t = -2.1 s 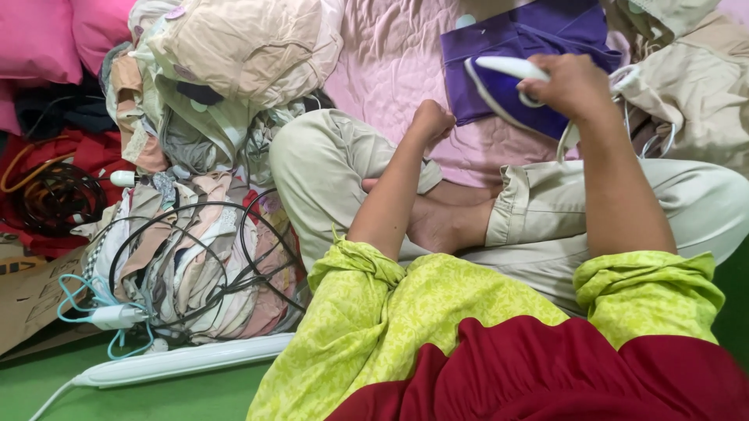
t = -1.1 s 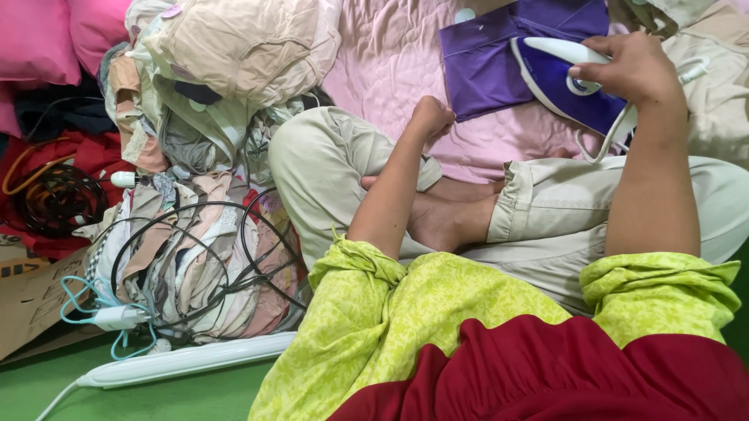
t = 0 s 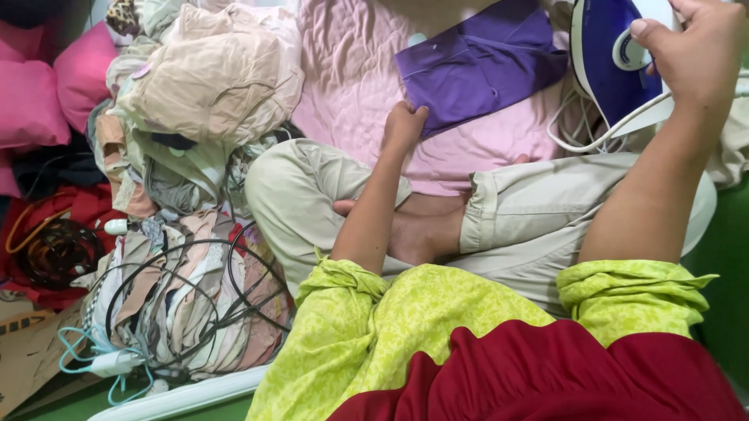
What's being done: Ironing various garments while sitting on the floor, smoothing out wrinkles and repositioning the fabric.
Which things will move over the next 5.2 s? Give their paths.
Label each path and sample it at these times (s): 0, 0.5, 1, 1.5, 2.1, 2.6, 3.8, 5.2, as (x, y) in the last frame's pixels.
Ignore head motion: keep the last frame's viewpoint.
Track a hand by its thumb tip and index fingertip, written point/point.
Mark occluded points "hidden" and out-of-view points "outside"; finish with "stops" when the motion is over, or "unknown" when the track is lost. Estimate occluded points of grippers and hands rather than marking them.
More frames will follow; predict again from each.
purple and white iron: (626, 58) (677, 56) (673, 51) (644, 68) (490, 110) (487, 111) (489, 135) (558, 85)
purple garment: (482, 66) (511, 46) (516, 53) (497, 77) (459, 98) (453, 100) (452, 97) (453, 106)
left hand: (423, 111)/(414, 118) (546, 76)/(532, 66) (497, 91)/(475, 89) (469, 107)/(470, 111) (430, 127)/(428, 133) (426, 132)/(423, 133) (420, 130)/(415, 132) (428, 126)/(426, 124)
right hand: (640, 28)/outside (687, 25)/outside (670, 36)/(702, 8) (645, 49)/(673, 21) (488, 110)/(493, 80) (489, 108)/(491, 83) (496, 142)/(487, 119) (560, 62)/(579, 34)

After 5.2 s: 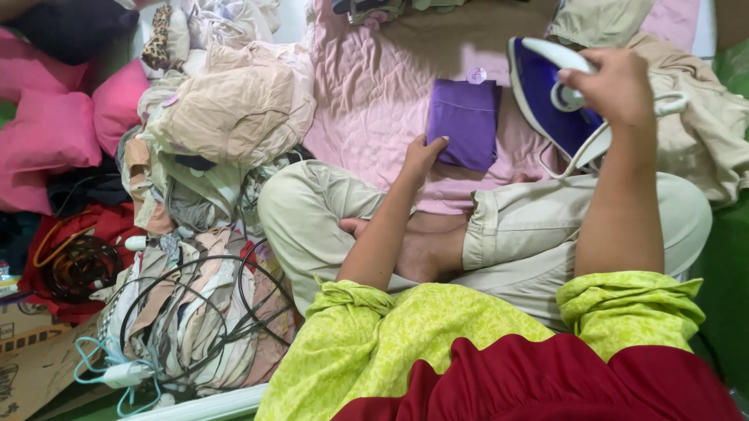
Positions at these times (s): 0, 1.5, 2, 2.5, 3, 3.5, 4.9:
purple and white iron: (562, 98) (712, 72) (703, 80) (694, 88) (685, 95) stops
purple garment: (465, 123) (594, 24) stops
beige underwear: (234, 105) (234, 105) (234, 105) (247, 106) (248, 96) (421, 136) (465, 107)
left hand: (442, 142)/(439, 141) (555, 51)/(553, 34) (317, 117)/(316, 108) (219, 139)/(202, 146) (228, 114)/(232, 114) (407, 120)/(402, 121) (414, 164)/(395, 133)
right hand: (565, 79)/(582, 54) (716, 59)/outside unknown

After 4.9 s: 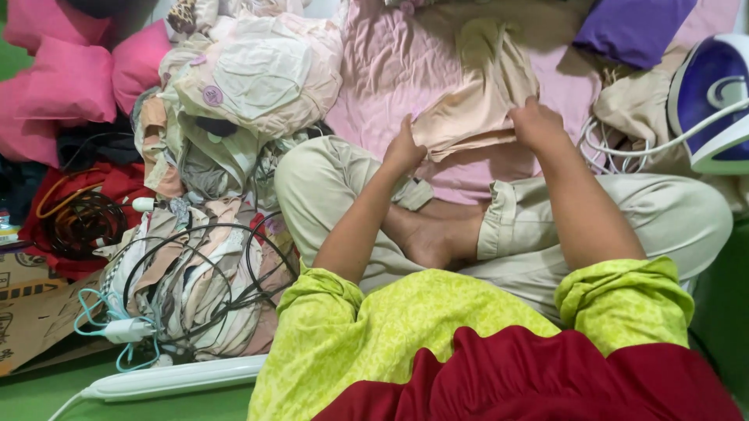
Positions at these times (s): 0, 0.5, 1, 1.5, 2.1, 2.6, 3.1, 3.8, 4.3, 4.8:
purple and white iron: (714, 103) (714, 103) (714, 103) (714, 103) (714, 103) (714, 103) (714, 103) (714, 103) (662, 87) (607, 71)
beige underwear: (482, 99) (479, 106) (479, 112) (479, 106) (485, 103) (480, 122) (487, 26) (486, 93) (476, 93) (472, 106)
left hand: (427, 151)/(411, 118) (417, 138)/(412, 137) (412, 149)/(408, 143) (411, 147)/(407, 141) (426, 131)/(422, 132) (421, 122)/(427, 126) (420, 29)/(422, 29) (428, 159)/(422, 146) (460, 167)/(460, 161) (432, 112)/(436, 107)
right hand: (516, 122)/(516, 119) (533, 113)/(536, 106) (529, 129)/(548, 109) (522, 126)/(527, 108) (518, 134)/(513, 130) (582, 119)/(559, 118) (594, 23)/(577, 10) (550, 131)/(536, 105) unknown

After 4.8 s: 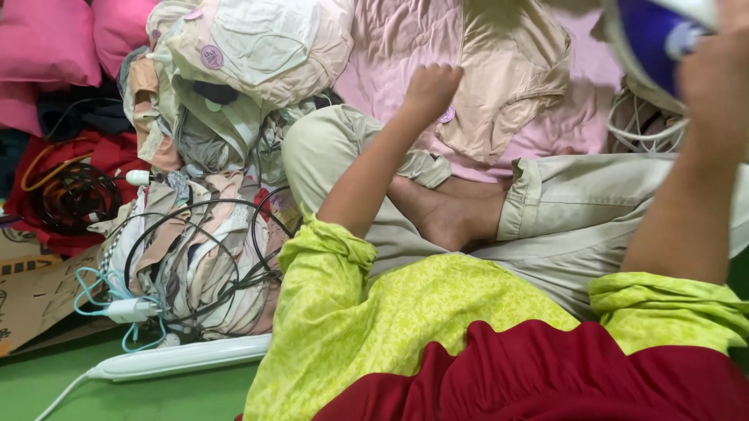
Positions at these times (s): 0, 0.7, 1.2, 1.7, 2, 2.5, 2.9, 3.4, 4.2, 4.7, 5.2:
purple and white iron: (661, 41) (548, 77) (548, 77) (548, 77) (548, 77) (547, 78) (611, 61) (524, 97) (530, 105) (533, 102) (539, 88)
beige underwear: (509, 82) (513, 72) (513, 72) (513, 72) (513, 72) (513, 72) (528, 74) (521, 71) stops
left hand: (451, 83)/(455, 78) (379, 85)/(385, 79) (378, 49)/(382, 40) outside (399, 43)/(398, 36) (468, 109)/(475, 87) (457, 113)/(469, 92) (450, 119)/(448, 118) (442, 125)/(444, 121) (443, 128)/(443, 118) (461, 124)/(453, 123)
right hand: (683, 34)/outside (332, 216)/(335, 191) (361, 269)/(359, 246) (380, 309)/(387, 311) (389, 300)/(386, 292) (538, 69)/(561, 53) (614, 33)/(640, 28) (514, 90)/(534, 65) (519, 124)/(520, 102) (522, 123)/(525, 101) (534, 89)/(538, 68)

